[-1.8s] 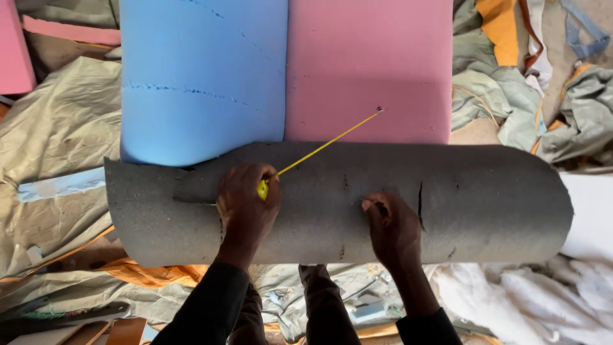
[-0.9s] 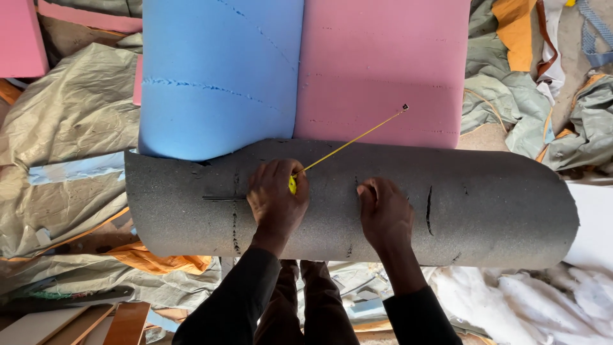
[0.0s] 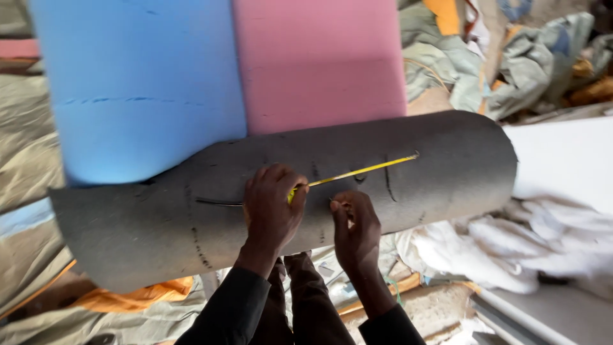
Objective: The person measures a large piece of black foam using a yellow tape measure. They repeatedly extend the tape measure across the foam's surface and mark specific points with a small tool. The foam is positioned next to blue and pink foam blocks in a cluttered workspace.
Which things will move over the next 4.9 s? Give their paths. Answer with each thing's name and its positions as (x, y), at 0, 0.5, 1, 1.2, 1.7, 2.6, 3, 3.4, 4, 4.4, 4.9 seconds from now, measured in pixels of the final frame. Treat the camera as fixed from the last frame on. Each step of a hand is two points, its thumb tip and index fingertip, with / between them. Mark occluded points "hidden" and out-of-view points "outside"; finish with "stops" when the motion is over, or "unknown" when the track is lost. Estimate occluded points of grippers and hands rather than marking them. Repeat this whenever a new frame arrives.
yellow tape measure: (292, 195) (302, 187) (298, 185) (295, 182) stops
left hand: (306, 190)/(304, 186) (315, 183)/(314, 181) (311, 181)/(311, 180) (309, 178)/(309, 177) (308, 177)/(309, 175) (307, 177)/(308, 176) (304, 177)/(307, 176) (305, 179)/(306, 178) (303, 180)/(303, 180) (304, 177)/(305, 179) (303, 175)/(302, 178)
right hand: (335, 200)/(336, 202) (330, 189)/(335, 194) (339, 199)/(343, 201) (330, 196)/(335, 197) (325, 199)/(324, 200) (328, 194)/(330, 196) (328, 229)/(333, 229) (324, 219)/(332, 221) (324, 244)/(332, 248) (325, 248)/(329, 247) (324, 251)/(327, 251)

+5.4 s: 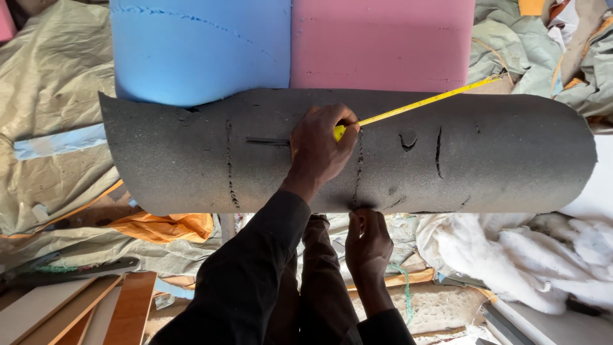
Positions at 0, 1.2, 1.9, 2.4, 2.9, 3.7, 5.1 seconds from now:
yellow tape measure: (339, 132) (470, 159) (487, 153) (475, 154) (469, 154) (471, 155) (471, 146)
small blade tool: hidden (497, 201) hidden hidden hidden (504, 159) (491, 182)
left hand: (353, 126)/(352, 130) (488, 157)/(485, 159) (505, 151)/(498, 155) (493, 155)/(491, 150) (484, 155)/(486, 153) (484, 153)/(484, 153) (487, 141)/(487, 142)
right hand: (354, 215)/(356, 216) (504, 217)/(494, 209) (602, 177)/(600, 169) (596, 168)/(592, 166) (570, 167)/(574, 157) (506, 159)/(507, 155) (495, 185)/(493, 180)

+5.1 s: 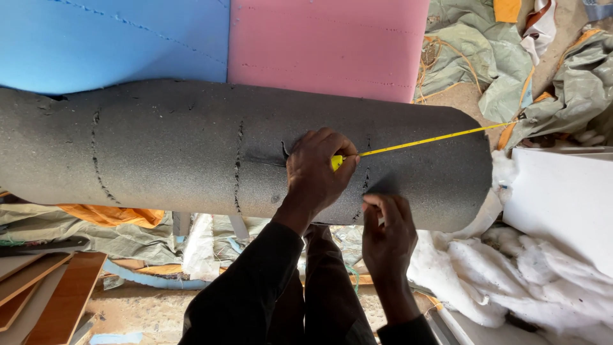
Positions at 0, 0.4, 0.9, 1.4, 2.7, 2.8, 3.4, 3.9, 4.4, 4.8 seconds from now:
yellow tape measure: (336, 162) (337, 162) (337, 162) (336, 159) (330, 151) (331, 151) (331, 151) (337, 150) (334, 134) (322, 99)
small blade tool: (364, 201) (365, 191) (363, 208) (365, 216) hidden hidden hidden hidden hidden hidden
left hand: (353, 159)/(351, 159) (354, 159)/(350, 159) (353, 160)/(350, 161) (353, 155)/(349, 157) (350, 142)/(346, 144) (350, 142)/(345, 144) (351, 142)/(346, 144) (359, 143)/(355, 142) (350, 128)/(347, 131) (335, 96)/(333, 99)
right hand: (368, 204)/(365, 199) (370, 195)/(366, 190) (367, 213)/(365, 210) (371, 220)/(368, 216) (379, 160)/(376, 158) (379, 142)/(378, 140) (413, 150)/(413, 149) (409, 125)/(411, 125) (448, 126)/(450, 120) (471, 123)/(476, 133)

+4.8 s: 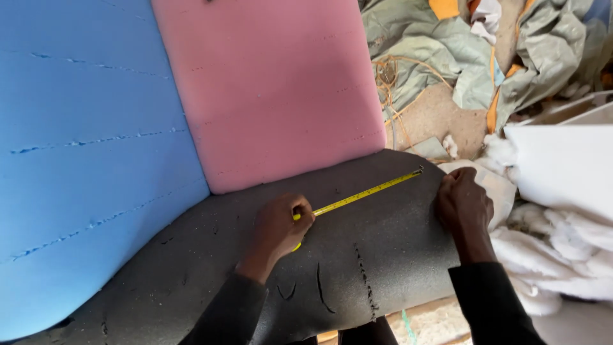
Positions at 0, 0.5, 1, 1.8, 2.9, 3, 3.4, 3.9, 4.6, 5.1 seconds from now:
yellow tape measure: (299, 219) (298, 220) (301, 221) (325, 204) (331, 204) (331, 205) (310, 213) stops
left hand: (310, 213)/(310, 214) (313, 204)/(315, 205) (317, 209)/(317, 210) (332, 206)/(330, 209) (329, 205)/(330, 207) (329, 205)/(330, 208) (322, 190)/(321, 192) stops
right hand: (448, 176)/(457, 182) (452, 174)/(458, 178) (423, 178)/(424, 168) (418, 187)/(419, 189) (344, 206)/(341, 205) (347, 208)/(345, 207) (342, 200)/(342, 202) (344, 200)/(343, 203) (349, 217)/(348, 221) (353, 234)/(352, 231)

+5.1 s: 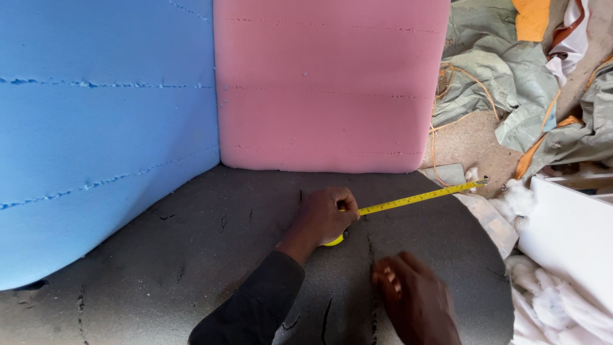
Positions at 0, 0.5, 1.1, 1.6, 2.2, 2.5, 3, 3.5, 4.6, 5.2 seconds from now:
yellow tape measure: (336, 238) (327, 222) (329, 220) (326, 216) (321, 196) (323, 196) (323, 200) (327, 201) (316, 194) (311, 190)
small blade tool: (382, 248) (393, 244) (364, 213) (374, 223) hidden hidden hidden hidden hidden hidden
left hand: (354, 216)/(353, 217) (347, 209)/(352, 211) (349, 204)/(350, 204) (345, 200)/(347, 200) (344, 192)/(347, 191) (340, 187)/(348, 195) (351, 193)/(348, 191) (351, 190)/(349, 192) (337, 182)/(336, 184) (327, 173)/(326, 173)
right hand: (376, 278)/(374, 271) (396, 246)/(394, 245) (367, 207)/(366, 212) (380, 224)/(376, 228) (399, 205)/(399, 198) (407, 203)/(407, 202) (383, 194)/(387, 194) (360, 186)/(364, 193) (357, 186)/(360, 189) (359, 174)/(361, 180)

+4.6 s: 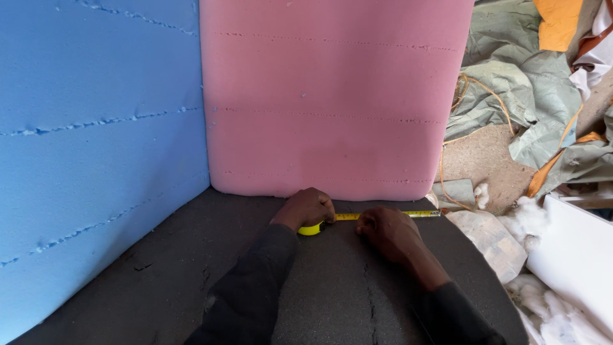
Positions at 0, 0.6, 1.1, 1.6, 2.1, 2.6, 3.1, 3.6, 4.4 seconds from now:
yellow tape measure: (311, 228) (306, 221) (299, 214) (300, 214) (299, 215) (297, 216) (294, 217) (293, 219) (289, 221)
left hand: (335, 215)/(334, 216) (323, 203)/(322, 202) (309, 192)/(311, 195) (311, 192)/(311, 195) (315, 195)/(314, 198) (318, 200)/(316, 201) (317, 206)/(315, 205) (317, 209)/(315, 207) (311, 213)/(315, 214)
right hand: (356, 227)/(360, 226) (359, 208)/(361, 213) (352, 190)/(351, 193) (350, 204)/(354, 202) (352, 196)/(354, 198) (353, 210)/(355, 208) (359, 208)/(355, 210) (360, 229)/(367, 226) (370, 245)/(374, 252)

